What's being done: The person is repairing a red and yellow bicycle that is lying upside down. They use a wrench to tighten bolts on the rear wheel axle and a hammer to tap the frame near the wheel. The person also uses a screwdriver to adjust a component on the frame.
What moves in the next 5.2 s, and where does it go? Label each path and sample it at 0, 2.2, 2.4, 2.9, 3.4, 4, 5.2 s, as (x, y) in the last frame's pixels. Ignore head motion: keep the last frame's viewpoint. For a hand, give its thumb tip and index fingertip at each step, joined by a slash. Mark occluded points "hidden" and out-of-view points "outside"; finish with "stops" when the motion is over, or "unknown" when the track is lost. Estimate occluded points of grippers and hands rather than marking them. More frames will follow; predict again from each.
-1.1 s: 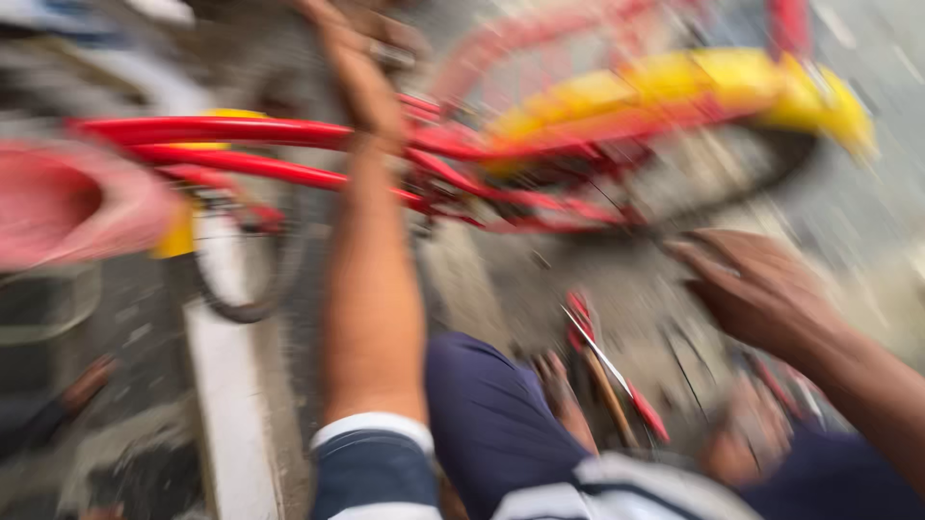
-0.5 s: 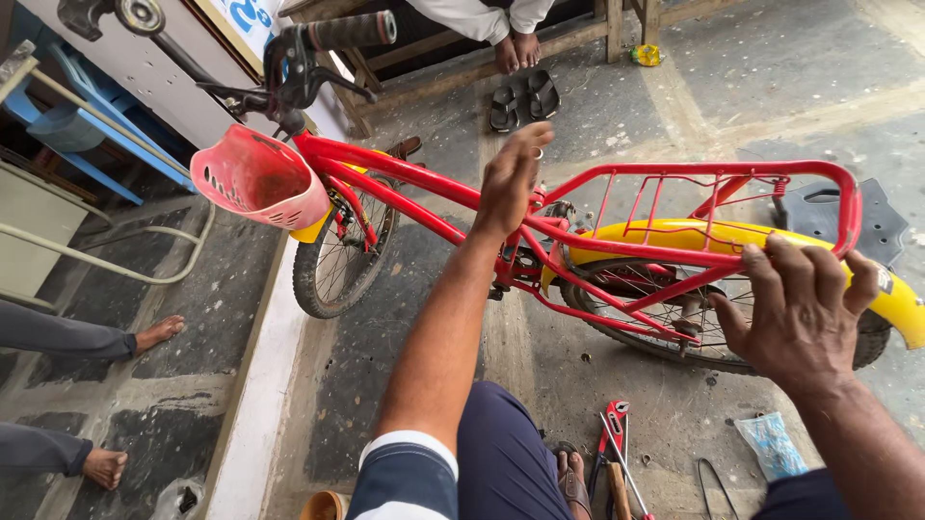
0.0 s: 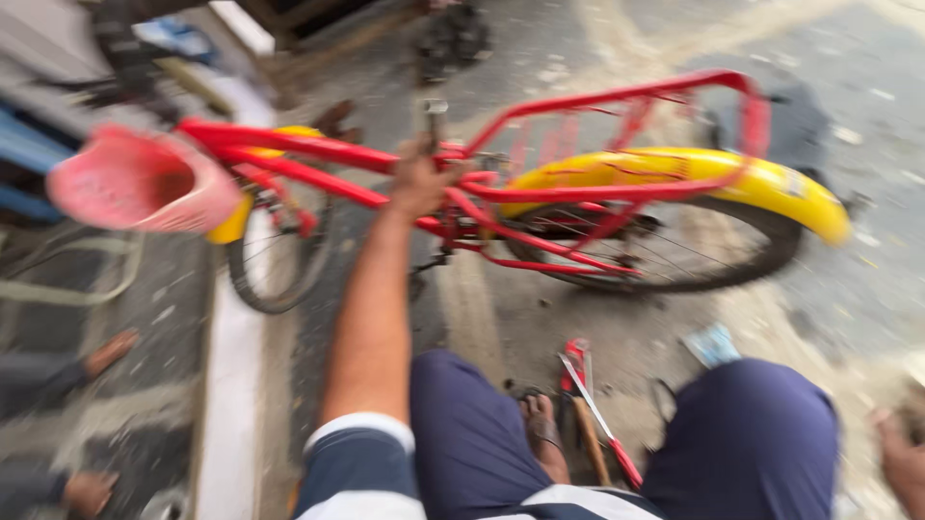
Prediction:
red and yellow bicycle: (460, 199) (407, 175) (405, 176) (402, 172) (422, 176) (415, 169) (407, 175)
silver offset ring wrench: hidden (626, 254) (628, 249) (612, 235) (551, 243) (598, 248) (574, 339)
left hand: (473, 166)/(443, 151) (582, 169)/(547, 111) (582, 169)/(546, 102) (584, 174)/(541, 99) (593, 164)/(545, 116) (587, 166)/(547, 100) (582, 170)/(547, 110)
right hand: (867, 385)/(878, 387) (625, 266)/(641, 269) (640, 264)/(659, 266) (671, 257)/(713, 269) (487, 315)/(509, 274) (607, 268)/(618, 273) (615, 242)/(611, 246)

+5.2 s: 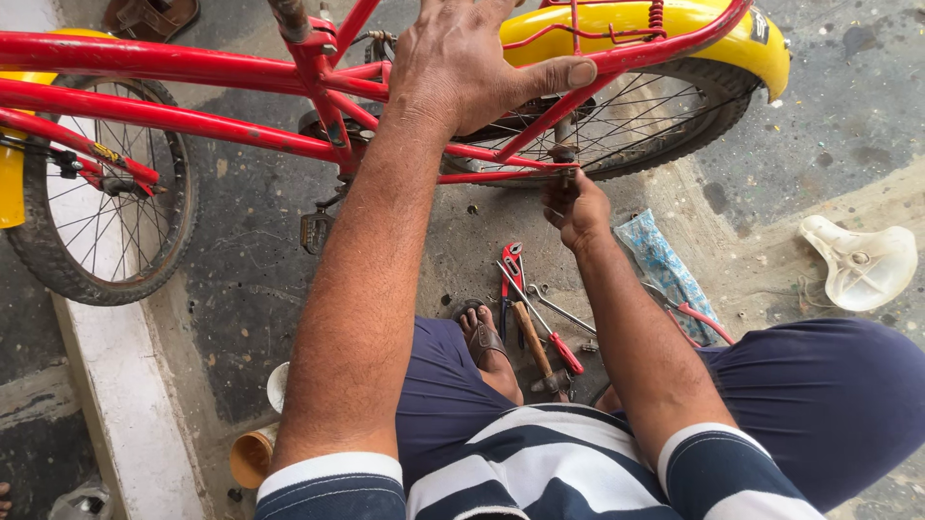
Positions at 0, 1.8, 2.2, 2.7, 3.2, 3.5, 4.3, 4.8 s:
red and yellow bicycle: (330, 98) (334, 116) (314, 105) (311, 110) (320, 111) (325, 109) (321, 110) (314, 109)
silver offset ring wrench: (564, 311) (553, 301) (555, 221) (552, 203) (615, 190) (511, 186) (507, 204) (494, 202)
left hand: (583, 96)/outside (522, 82)/(497, 95) (569, 76)/(505, 53) (564, 90)/(504, 35) (580, 84)/(513, 14) (585, 86)/outside (586, 80)/outside (583, 80)/(509, 9)
right hand: (575, 171)/(569, 176) (549, 308)/(555, 303) (556, 217)/(559, 220) (564, 203)/(568, 202) (650, 216)/(666, 198) (534, 234)/(517, 182) (496, 249)/(496, 229) (479, 252)/(500, 237)

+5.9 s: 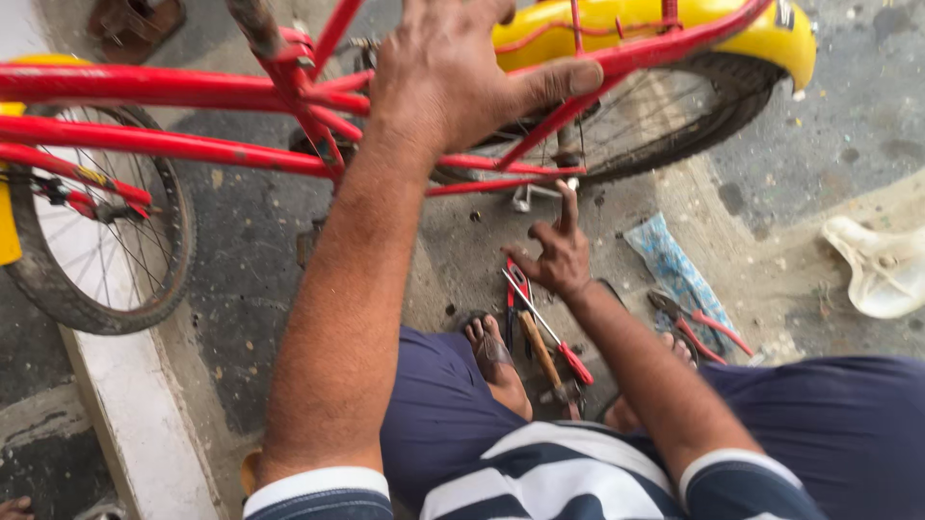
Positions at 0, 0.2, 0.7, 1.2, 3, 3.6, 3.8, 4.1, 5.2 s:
red and yellow bicycle: (309, 118) (310, 112) (297, 118) (295, 127) (289, 113) (295, 120) (299, 111) stops
silver offset ring wrench: (542, 192) (537, 182) (615, 196) (591, 209) (500, 194) (620, 188) (508, 202) (560, 193) (646, 158)
left hand: (589, 86)/(509, 7) (584, 73)/outside (576, 75)/(496, 6) (576, 91)/(499, 5) (574, 77)/(497, 0) (576, 75)/outside (582, 69)/outside (587, 65)/outside (579, 68)/(496, 21)
right hand: (506, 240)/(535, 233) (496, 246)/(517, 234) (628, 209)/(630, 213) (559, 236)/(566, 224) (511, 243)/(516, 221) (536, 217)/(550, 209) (521, 245)/(532, 229) (522, 249)/(529, 227) (612, 187)/(576, 184)

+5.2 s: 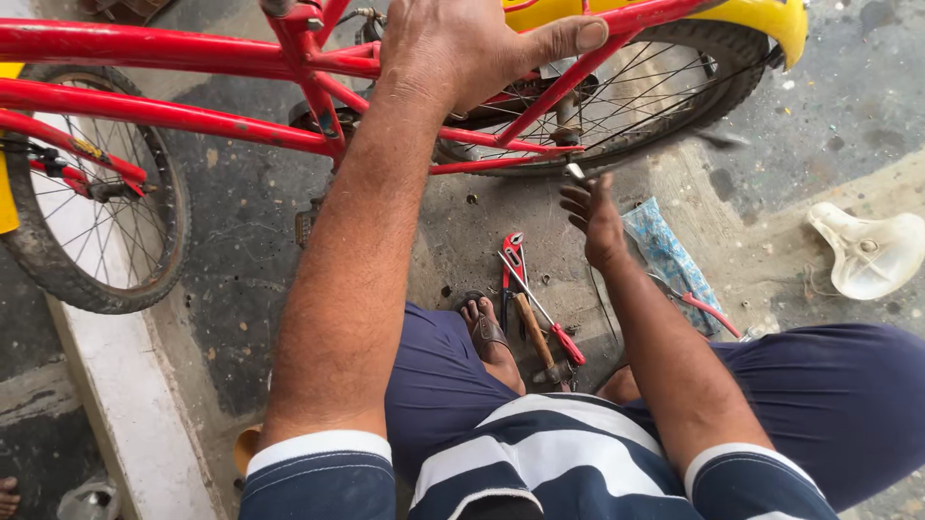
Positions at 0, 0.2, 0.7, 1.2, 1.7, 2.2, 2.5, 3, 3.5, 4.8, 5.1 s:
red and yellow bicycle: (318, 90) (318, 92) (320, 95) (301, 136) (288, 139) (292, 143) (303, 154) (328, 112) (313, 119) (394, 84) (367, 105)
silver offset ring wrench: (650, 150) (512, 176) (581, 262) (576, 332) stops
blue printed plastic wrapper: (671, 263) (671, 263) (671, 263) (671, 263) (671, 263) (671, 263) (671, 263) (671, 263) (671, 263) (671, 263) (651, 284)
left hand: (588, 53)/(508, 8) (594, 58)/outside (590, 60)/outside (595, 81)/outside (592, 102)/(527, 23) (594, 104)/(528, 26) (602, 98)/(530, 30) (612, 65)/(531, 10) (617, 78)/(538, 8) (595, 69)/outside (569, 59)/outside
right hand: (616, 179)/(581, 177) (590, 166)/(567, 166) (554, 240)/(557, 243) (565, 174)/(558, 183) (582, 173)/(584, 181) (580, 177)/(583, 179) (588, 173)/(582, 175) (581, 165)/(584, 167) (575, 162)/(587, 160) (600, 283)/(606, 283) (635, 305)/(646, 298)

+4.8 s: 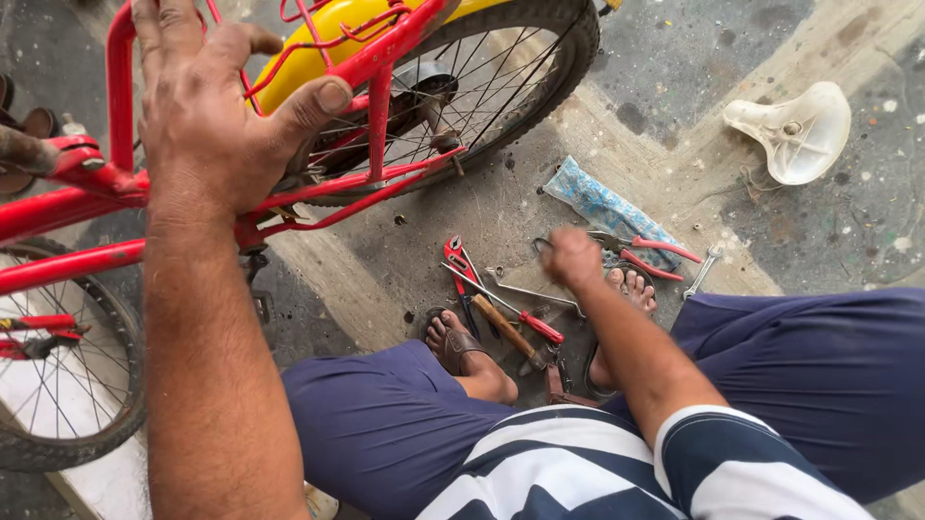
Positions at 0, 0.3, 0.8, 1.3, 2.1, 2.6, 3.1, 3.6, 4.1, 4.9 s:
red and yellow bicycle: (152, 202) (124, 240) (97, 396) (94, 383) (94, 383) (94, 383) (94, 383) (158, 289) (111, 302) (64, 351)
blue printed plastic wrapper: (610, 212) (601, 233) (567, 186) (99, 23) outside hidden outside outside stops
black metal kickstand: hidden hidden (585, 180) (319, 43) (148, 6) (138, 18) outside outside outside (171, 23)
left hand: (352, 98)/(273, 45) (329, 94)/(246, 3) (287, 163)/(236, 42) (155, 92)/outside outside unknown
right hand: (555, 248)/(560, 245) (595, 256)/(604, 244) (578, 201)/(590, 176) (281, 16)/(304, 24) (299, 40)/(262, 33) (311, 18)/(306, 22) outside outside (281, 6)/outside (290, 38)/(299, 10)

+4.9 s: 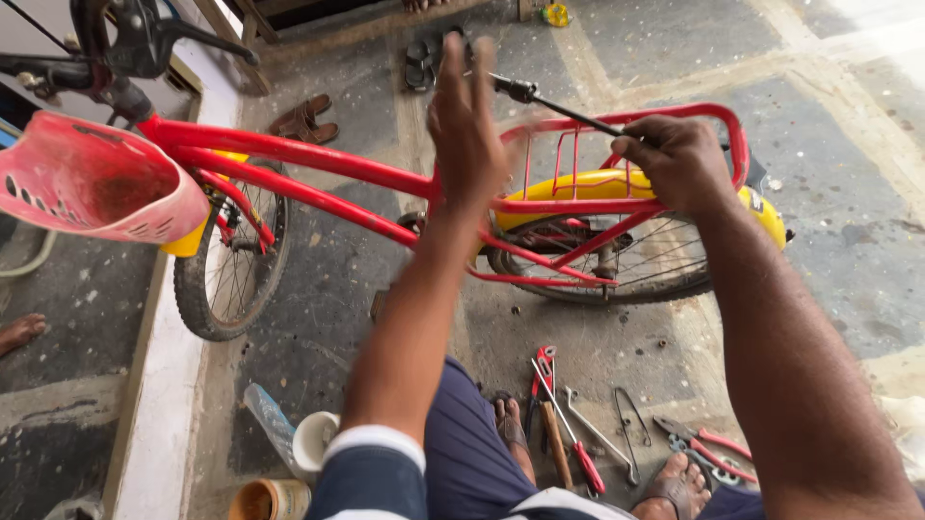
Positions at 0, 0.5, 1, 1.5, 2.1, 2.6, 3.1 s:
left hand: (547, 128)/(495, 72) (630, 257)/(587, 181) (233, 273)/(317, 140) (278, 255)/(328, 187) (456, 224)/(346, 170) (539, 324)/(515, 245) (598, 288)/(573, 223)
right hand: (618, 146)/(623, 139) (610, 137)/(616, 131) (618, 143)/(624, 133) (620, 146)/(626, 138) (638, 144)/(640, 138) (626, 130)/(633, 122) (609, 138)/(616, 135)

